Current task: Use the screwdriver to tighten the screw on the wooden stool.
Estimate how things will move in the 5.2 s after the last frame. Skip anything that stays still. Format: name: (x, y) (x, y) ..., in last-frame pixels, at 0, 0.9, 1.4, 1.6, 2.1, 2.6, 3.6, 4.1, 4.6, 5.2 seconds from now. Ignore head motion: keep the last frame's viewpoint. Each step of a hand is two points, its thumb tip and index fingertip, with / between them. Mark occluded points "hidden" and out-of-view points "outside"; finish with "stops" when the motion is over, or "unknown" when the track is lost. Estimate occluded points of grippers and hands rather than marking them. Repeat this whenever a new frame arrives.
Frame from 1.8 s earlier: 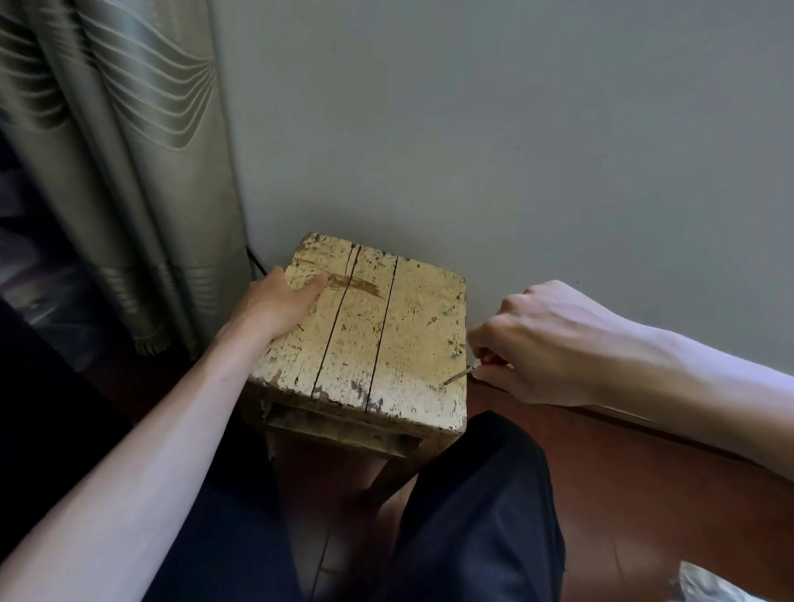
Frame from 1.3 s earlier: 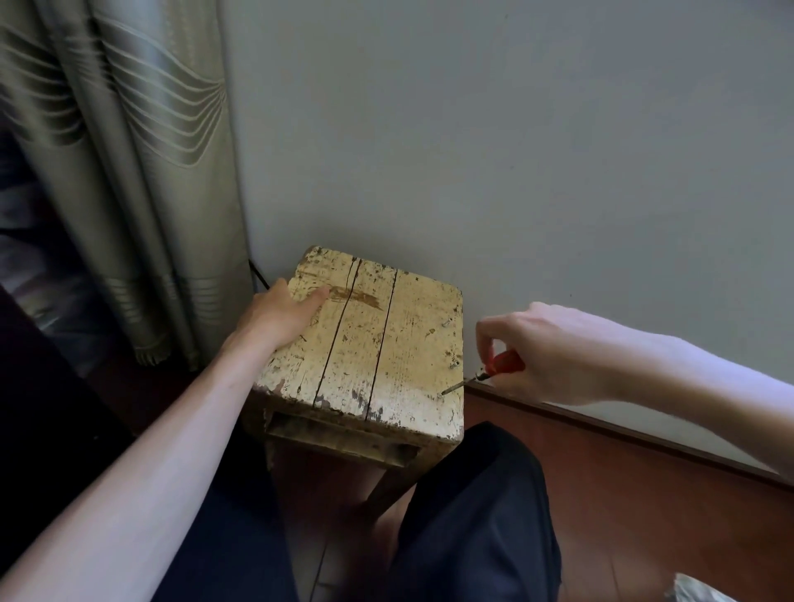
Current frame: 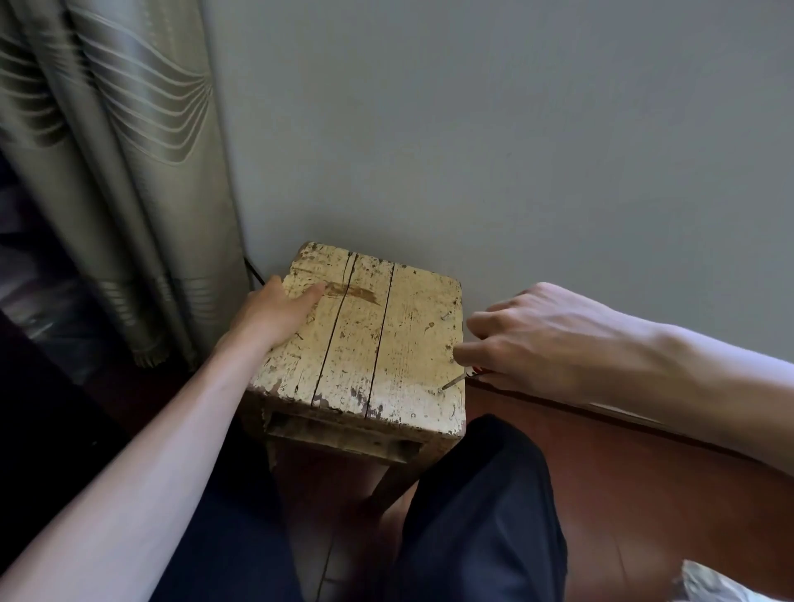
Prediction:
red-handled screwdriver: (476, 370) (484, 363) (473, 374) (471, 374) (483, 368) (475, 363) (476, 347) (484, 362) stops
right hand: (463, 369)/(470, 367) (468, 363)/(496, 359) (483, 363)/(509, 365) (462, 379)/(491, 369) (479, 375)/(496, 363) (464, 375)/(475, 355) (486, 337)/(467, 315) (484, 368)/(502, 340) (498, 362)/(497, 323) (489, 355)/(491, 330)

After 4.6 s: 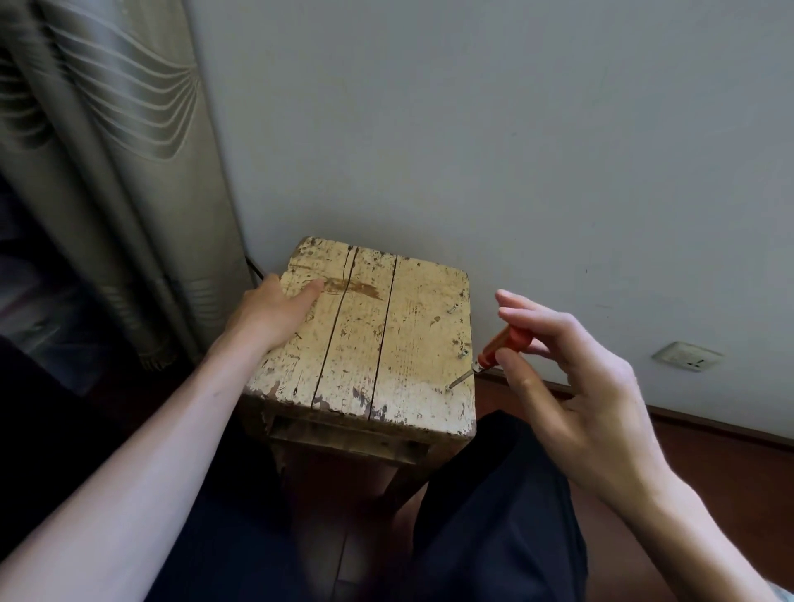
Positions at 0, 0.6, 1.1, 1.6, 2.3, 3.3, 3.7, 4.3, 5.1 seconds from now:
red-handled screwdriver: (489, 356) (489, 357) (496, 349) (483, 350) (492, 354) (506, 357) (495, 360) (495, 360) (487, 360)
right hand: (507, 358)/(505, 316) (498, 350)/(499, 323) (520, 341)/(519, 298) (493, 333)/(491, 303) (509, 343)/(505, 293) (510, 327)/(528, 312) (515, 357)/(501, 305) (499, 337)/(520, 317) (502, 354)/(497, 325)

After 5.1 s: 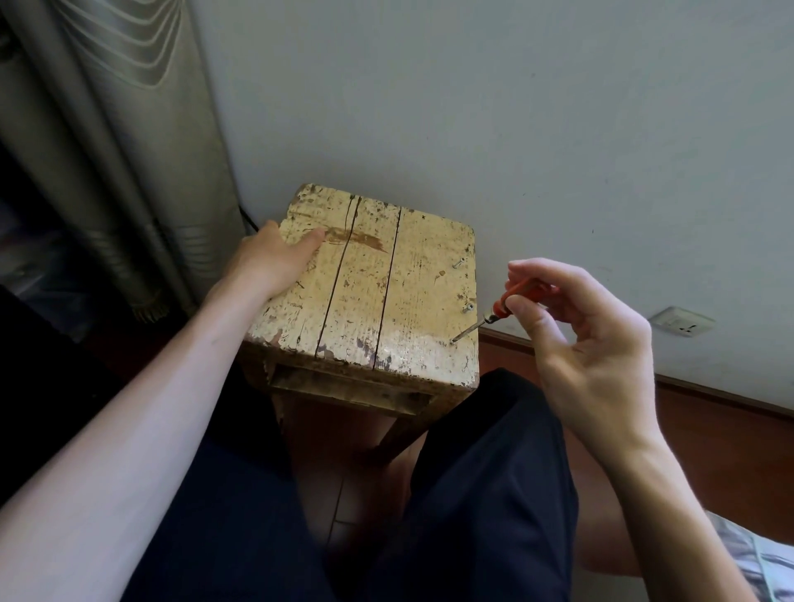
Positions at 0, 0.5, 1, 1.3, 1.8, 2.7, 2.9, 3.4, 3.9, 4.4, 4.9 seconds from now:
right hand: (516, 304)/(515, 272) (514, 280)/(534, 252) (506, 300)/(501, 250) (497, 285)/(525, 264) (528, 288)/(526, 249) (503, 281)/(525, 257) (522, 295)/(527, 247) (504, 296)/(491, 253) (505, 273)/(535, 254) (517, 304)/(497, 259) (512, 287)/(538, 274)

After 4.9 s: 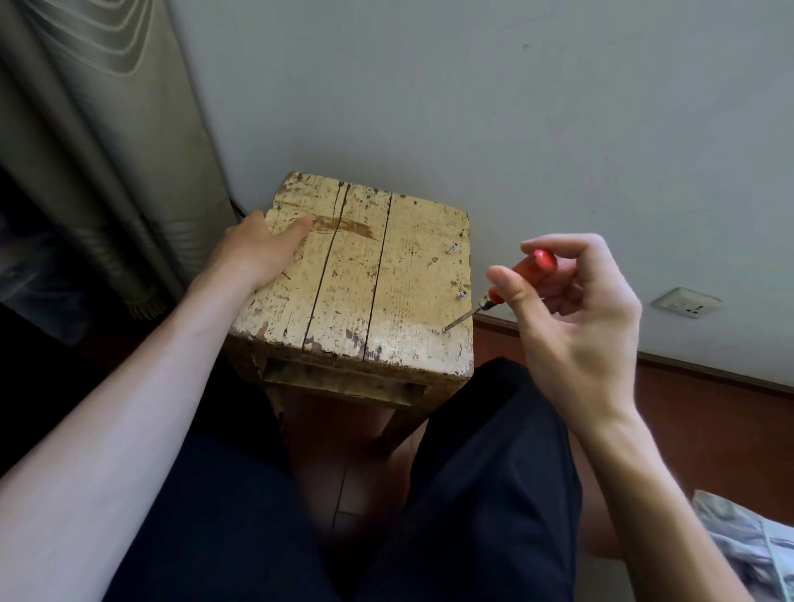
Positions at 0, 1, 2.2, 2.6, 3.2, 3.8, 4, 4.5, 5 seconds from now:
red-handled screwdriver: (498, 294) (487, 279) (483, 279) (496, 281) (541, 250) (533, 252) (526, 246) (509, 236) (522, 245)
right hand: (500, 269)/(527, 254) (479, 251)/(521, 243) (471, 251)/(496, 231) (480, 241)/(521, 245) (560, 210)/(560, 225) (551, 214)/(552, 226) (537, 212)/(537, 211) (522, 209)/(515, 186) (523, 201)/(541, 197)

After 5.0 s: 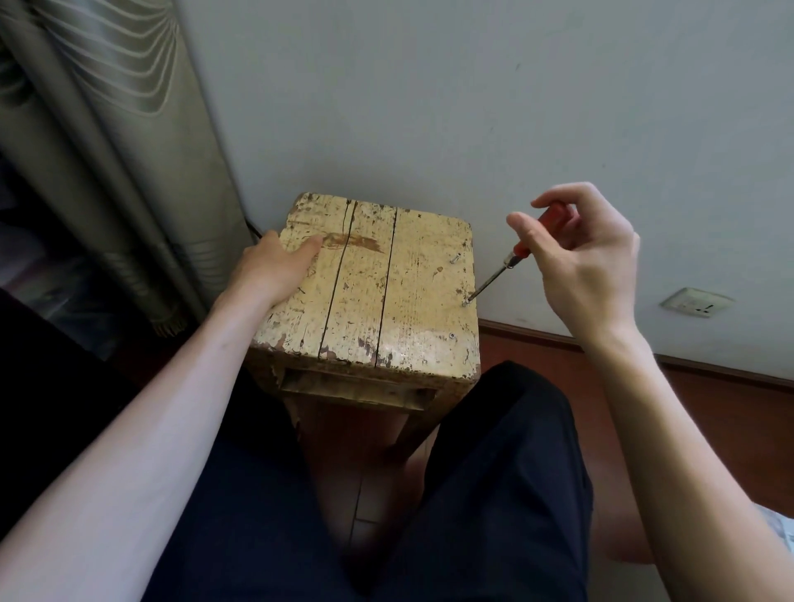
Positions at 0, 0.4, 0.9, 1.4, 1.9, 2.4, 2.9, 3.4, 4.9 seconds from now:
right hand: (517, 213)/(534, 208) (536, 215)/(535, 173) (534, 219)/(522, 177) (530, 213)/(541, 189) (524, 237)/(521, 208) (513, 213)/(542, 208) (537, 241)/(522, 193) (522, 220)/(544, 221) (515, 231)/(524, 188)

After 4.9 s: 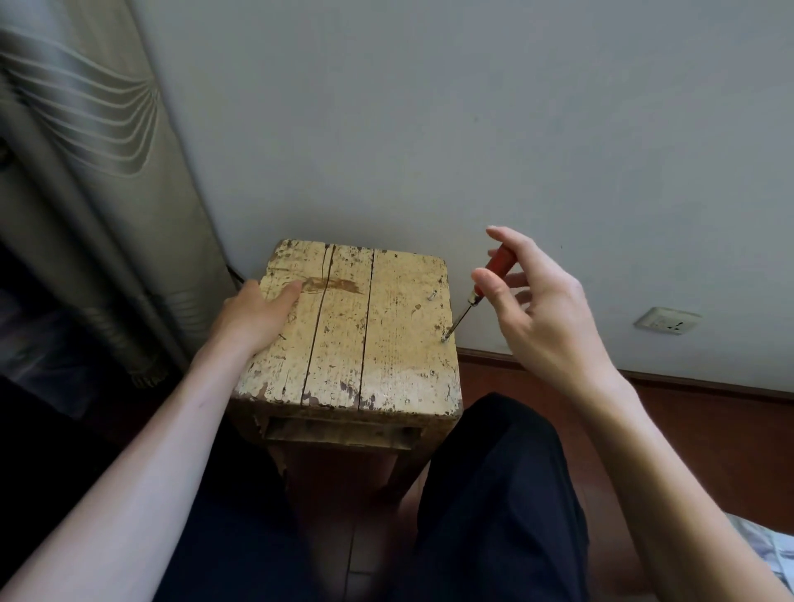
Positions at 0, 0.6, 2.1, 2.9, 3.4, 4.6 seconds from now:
right hand: (482, 272)/(487, 232) (490, 273)/(481, 250) (485, 275)/(510, 272) (489, 278)/(489, 264) (486, 271)/(489, 253) (492, 297)/(478, 253)

